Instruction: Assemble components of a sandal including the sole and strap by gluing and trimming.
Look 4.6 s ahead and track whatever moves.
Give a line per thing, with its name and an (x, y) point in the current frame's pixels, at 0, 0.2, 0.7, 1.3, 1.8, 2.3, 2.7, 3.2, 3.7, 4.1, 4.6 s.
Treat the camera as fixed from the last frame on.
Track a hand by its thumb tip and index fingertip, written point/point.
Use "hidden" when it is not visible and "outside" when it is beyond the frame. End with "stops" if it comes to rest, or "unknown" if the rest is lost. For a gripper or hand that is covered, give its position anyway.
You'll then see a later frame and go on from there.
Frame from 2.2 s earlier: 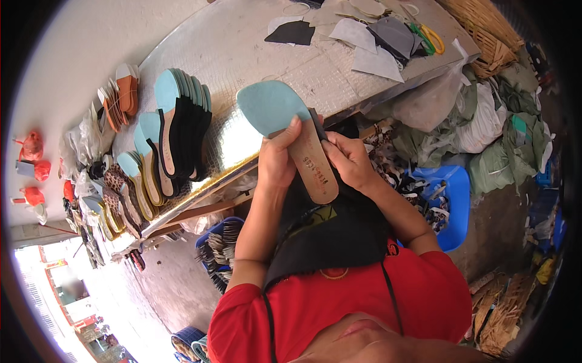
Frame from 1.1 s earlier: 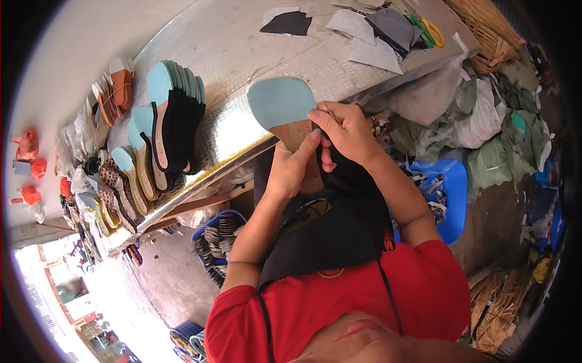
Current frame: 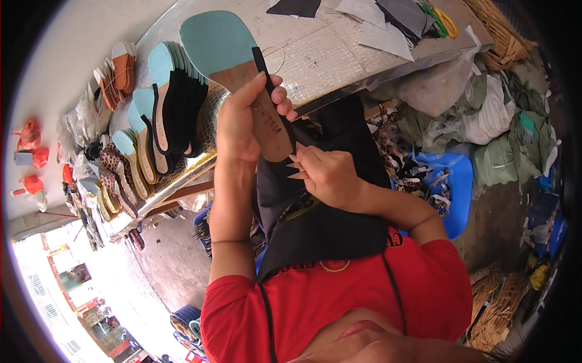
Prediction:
tan insole with blue toe and black edging: (241, 83) (220, 89) (286, 133) (280, 149) (303, 131) (287, 131) (282, 134) (284, 135) (281, 137) (278, 141) (289, 135)
black edging strip: (271, 91) (262, 90) (291, 114) (290, 99) (294, 64) (261, 61) (249, 62) (239, 76) (238, 88) (229, 84) (254, 78)
small green thread snips: (298, 170) (301, 165) (307, 152) (315, 137) (325, 137) (336, 136) (339, 134) (338, 150) (336, 165) (339, 147) (328, 138)
left hand: (257, 77)/(273, 81) (236, 75)/(258, 72) (288, 133)/(271, 120) (288, 131)/(292, 131) (299, 104)/(304, 105) (271, 92)/(295, 97) (263, 91)/(285, 96) (254, 98)/(284, 116) (244, 105)/(273, 120) (242, 106)/(271, 125) (302, 124)/(301, 131)
right hand: (298, 164)/(295, 149) (290, 151)/(291, 150) (328, 115)/(331, 123) (313, 132)/(315, 114) (305, 129)/(313, 126) (322, 137)/(319, 143) (323, 140)/(327, 154) (329, 110)/(326, 119) (326, 121)/(320, 141) (330, 119)/(324, 139) (313, 134)/(319, 140)

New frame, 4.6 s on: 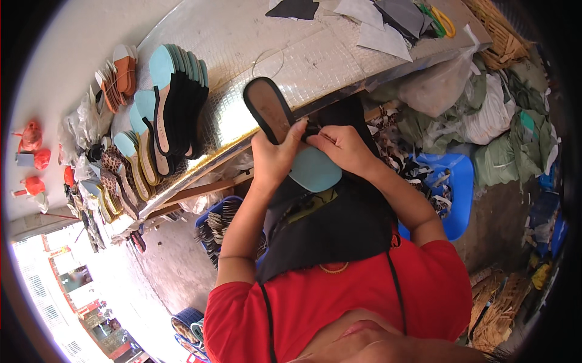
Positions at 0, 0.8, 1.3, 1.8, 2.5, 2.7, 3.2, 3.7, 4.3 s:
tan insole with blue toe and black edging: (289, 136) (314, 171) (304, 158) (227, 99) (147, 121) (145, 127) stops
black edging strip: (254, 80) (299, 176) (279, 109) hidden hidden hidden hidden hidden hidden
small green thread snips: (327, 139) hidden hidden (361, 111) hidden hidden hidden hidden hidden
bundle of black and grey strips: hidden hidden hidden hidden hidden hidden hidden (428, 173) (401, 172)
left hand: (302, 126)/(301, 132) (302, 107)/(316, 114) (268, 104)/(272, 117) (217, 132)/(200, 113) (157, 133)/(142, 134) (142, 141)/(129, 141) (327, 90)/(330, 80) (372, 73)/(377, 49) (361, 71)/(364, 45)
right hand: (313, 135)/(319, 141) (310, 131)/(309, 139) (320, 159)/(320, 160) (339, 99)/(331, 116) (358, 136)/(354, 143) (355, 132)/(355, 133) (364, 175)/(370, 174) (387, 163)/(382, 166) (395, 183)/(391, 186)

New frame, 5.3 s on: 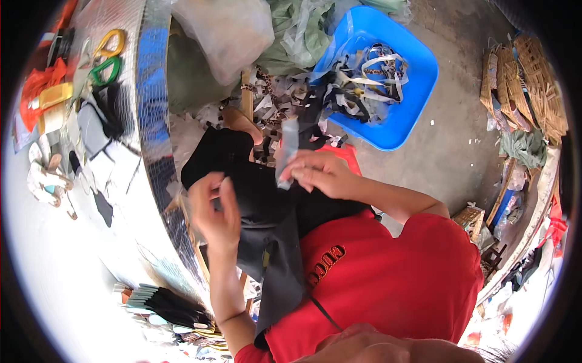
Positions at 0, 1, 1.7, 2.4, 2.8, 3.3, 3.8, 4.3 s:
small green thread snips: hidden hidden (347, 133) (330, 131) (322, 134) (320, 136) (382, 97) (488, 51)
bundle of black and grey strips: (305, 127) (279, 166) (323, 146) (294, 155) (287, 151) (275, 155) (281, 127) (331, 88)
left hand: (228, 182)/(218, 175) (255, 145)/(267, 137) (306, 162)/(298, 136) (276, 155)/(297, 150) (286, 154)/(292, 143) (265, 160)/(271, 139) (211, 159)/(217, 150) (180, 161)/(185, 162)
right hand: (295, 175)/(285, 180) (327, 150)/(322, 137) (326, 120)/(315, 124) (315, 135)/(313, 136) (300, 151)/(303, 128) (302, 153)/(298, 144) (372, 75)/(369, 78) (498, 37)/(497, 39)

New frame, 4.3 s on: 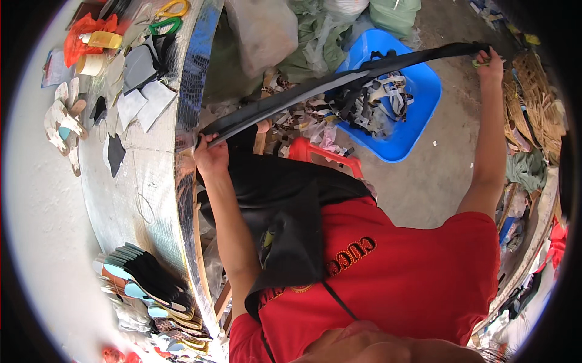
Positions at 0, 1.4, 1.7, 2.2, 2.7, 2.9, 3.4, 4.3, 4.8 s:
small green thread snips: (480, 60) (338, 40) (348, 35) (383, 59) (410, 81) (432, 75) (392, 42) (382, 46) (373, 98)
bundle of black and grey strips: (341, 82) (296, 56) (323, 90) (300, 78) (355, 80) (380, 86) (378, 80) (356, 92) (319, 81)
left hand: (198, 133)/(203, 134) (347, 86)/(341, 78) (312, 70)/(317, 82) (289, 50)/(299, 57) (301, 64)/(306, 72) (343, 93)/(331, 85) (372, 97)/(370, 89) (348, 111)/(341, 76) (323, 80)/(317, 72)
right hand: (488, 46)/(487, 47) (320, 52)/(306, 40) (337, 45)/(339, 38) (335, 103)/(336, 91) (396, 71)/(395, 70) (417, 59)/(413, 64) (385, 45)/(382, 46) (362, 67)/(351, 62) (355, 97)/(354, 85)

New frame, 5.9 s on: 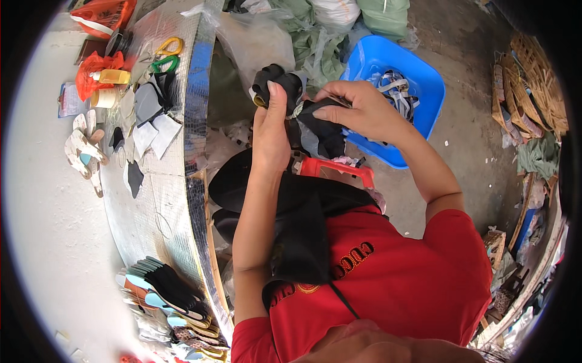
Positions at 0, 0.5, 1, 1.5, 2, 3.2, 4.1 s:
small green thread snips: (338, 100) (338, 127) (351, 134) (493, 77) hidden (363, 122) hidden
bundle of black and grey strips: (298, 111) (297, 115) (292, 121) (343, 107) (382, 117) (343, 168) (362, 121)
left hand: (271, 83)/(296, 81) (258, 84)/(292, 90) (245, 91)/(258, 86) (189, 97)/(202, 92) (254, 20)/(273, 13) (316, 144)/(322, 149) (180, 337)/(179, 327)
right hand: (320, 116)/(318, 102) (339, 121)/(332, 109) (348, 136)/(347, 125) (496, 88)/(492, 89) (503, 136)/(502, 133) (340, 143)/(341, 139) (369, 103)/(369, 100)

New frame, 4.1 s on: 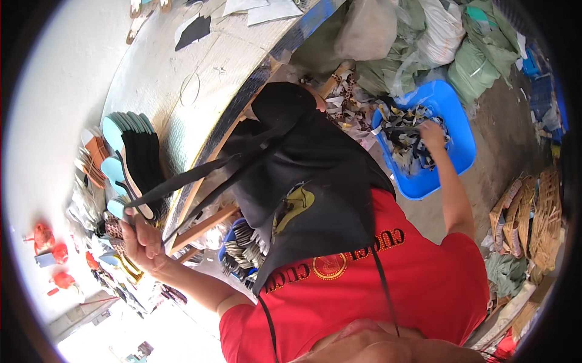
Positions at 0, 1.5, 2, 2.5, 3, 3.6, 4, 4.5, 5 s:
small green thread snips: hidden hidden hidden hidden (434, 36) (225, 34) (225, 35) (230, 22) (235, 23)
bundle of black and grey strips: (407, 134) (359, 100) (359, 100) (359, 100) hidden hidden hidden hidden hidden
single black fabric strip: (186, 179) (267, 112) (271, 119) (247, 121) (350, 102) (222, 44) (224, 43) (228, 34) (231, 37)
tan insole with blue toe: hidden hidden hidden hidden hidden outside outside (159, 31) (148, 27)
tan insole with blue toe: hidden hidden hidden hidden outside outside outside (171, 7) (161, 6)
insole with white paper backing: hidden hidden hidden hidden outside outside outside (154, 30) (145, 16)
tan insole: hidden hidden hidden hidden hidden outside outside outside (162, 13)
left hand: (119, 223)/(128, 211) (261, 114)/(266, 111) (266, 121)/(270, 120) (245, 115)/(248, 105) (209, 21)/(207, 13) (161, 0)/(160, 7) outside (131, 33)/(133, 23) (141, 30)/(135, 25)
right hand: (421, 125)/(421, 124) (271, 109)/(281, 125) (267, 112)/(284, 127) (250, 113)/(243, 119) (472, 15)/(462, 14) (217, 39)/(217, 34) (219, 42)/(218, 35) (218, 31)/(220, 26) (225, 31)/(225, 24)

